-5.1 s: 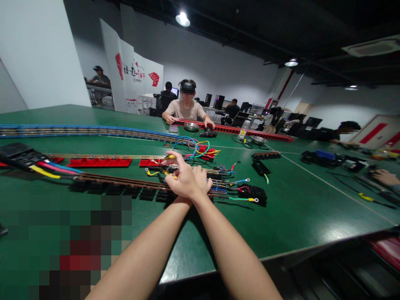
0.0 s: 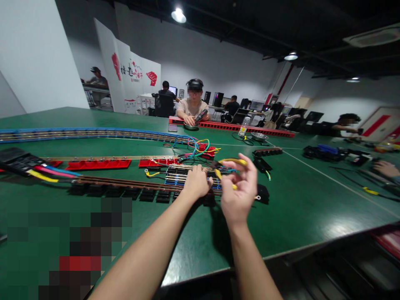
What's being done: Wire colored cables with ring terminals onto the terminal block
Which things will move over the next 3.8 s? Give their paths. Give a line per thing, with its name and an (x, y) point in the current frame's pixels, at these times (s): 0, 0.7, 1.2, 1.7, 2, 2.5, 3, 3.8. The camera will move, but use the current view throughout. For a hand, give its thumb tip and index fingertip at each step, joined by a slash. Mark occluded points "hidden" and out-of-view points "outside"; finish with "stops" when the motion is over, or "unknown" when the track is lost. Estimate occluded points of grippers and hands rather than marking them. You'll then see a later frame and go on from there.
yellow-handled pliers: (224, 169) (271, 206) (256, 205) (244, 214) (240, 212) (240, 210) (249, 209) (258, 207)
green cable with ring terminal: (246, 198) (246, 198) (242, 196) (257, 192) (254, 188) (256, 188) (266, 195) (274, 198)
right hand: (221, 176)/(237, 156) (276, 211)/(286, 193) (255, 204)/(257, 192) (241, 212)/(234, 200) (240, 216)/(227, 204) (245, 219)/(231, 202) (246, 211)/(240, 195) (261, 211)/(260, 195)

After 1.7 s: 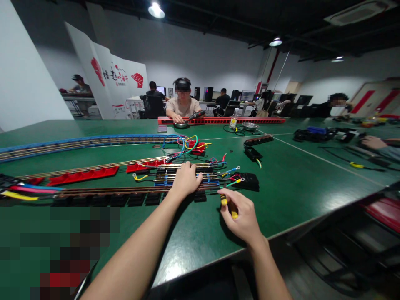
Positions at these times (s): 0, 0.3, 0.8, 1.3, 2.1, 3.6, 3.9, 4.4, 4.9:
yellow-handled pliers: (229, 205) (225, 204) (225, 202) (233, 200) (240, 196) (233, 192) (231, 193) (224, 192) (224, 193)
blue cable with ring terminal: (231, 171) (231, 171) (231, 171) (231, 171) (231, 171) (231, 171) (231, 169) (228, 165) (226, 165)
right hand: (225, 203)/(218, 193) (225, 208)/(212, 198) (231, 210)/(216, 196) (229, 202)/(224, 187) (242, 201)/(242, 184) (231, 196)/(227, 182) (233, 197)/(223, 183) (234, 201)/(216, 189) (234, 202)/(214, 193)

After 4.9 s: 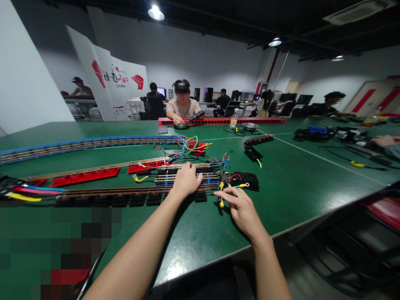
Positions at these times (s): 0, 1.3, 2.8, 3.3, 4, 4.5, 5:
yellow-handled pliers: (224, 193) (233, 189) (258, 198) (252, 197) (240, 196) (234, 204) (229, 204)
green cable with ring terminal: (239, 186) (239, 186) (239, 186) (239, 186) (228, 187) (230, 181) (228, 180)
right hand: (234, 202)/(214, 193) (240, 186)/(235, 178) (265, 193)/(260, 188) (259, 192)/(254, 187) (234, 194)/(232, 188) (234, 206)/(225, 192) (244, 212)/(220, 199)

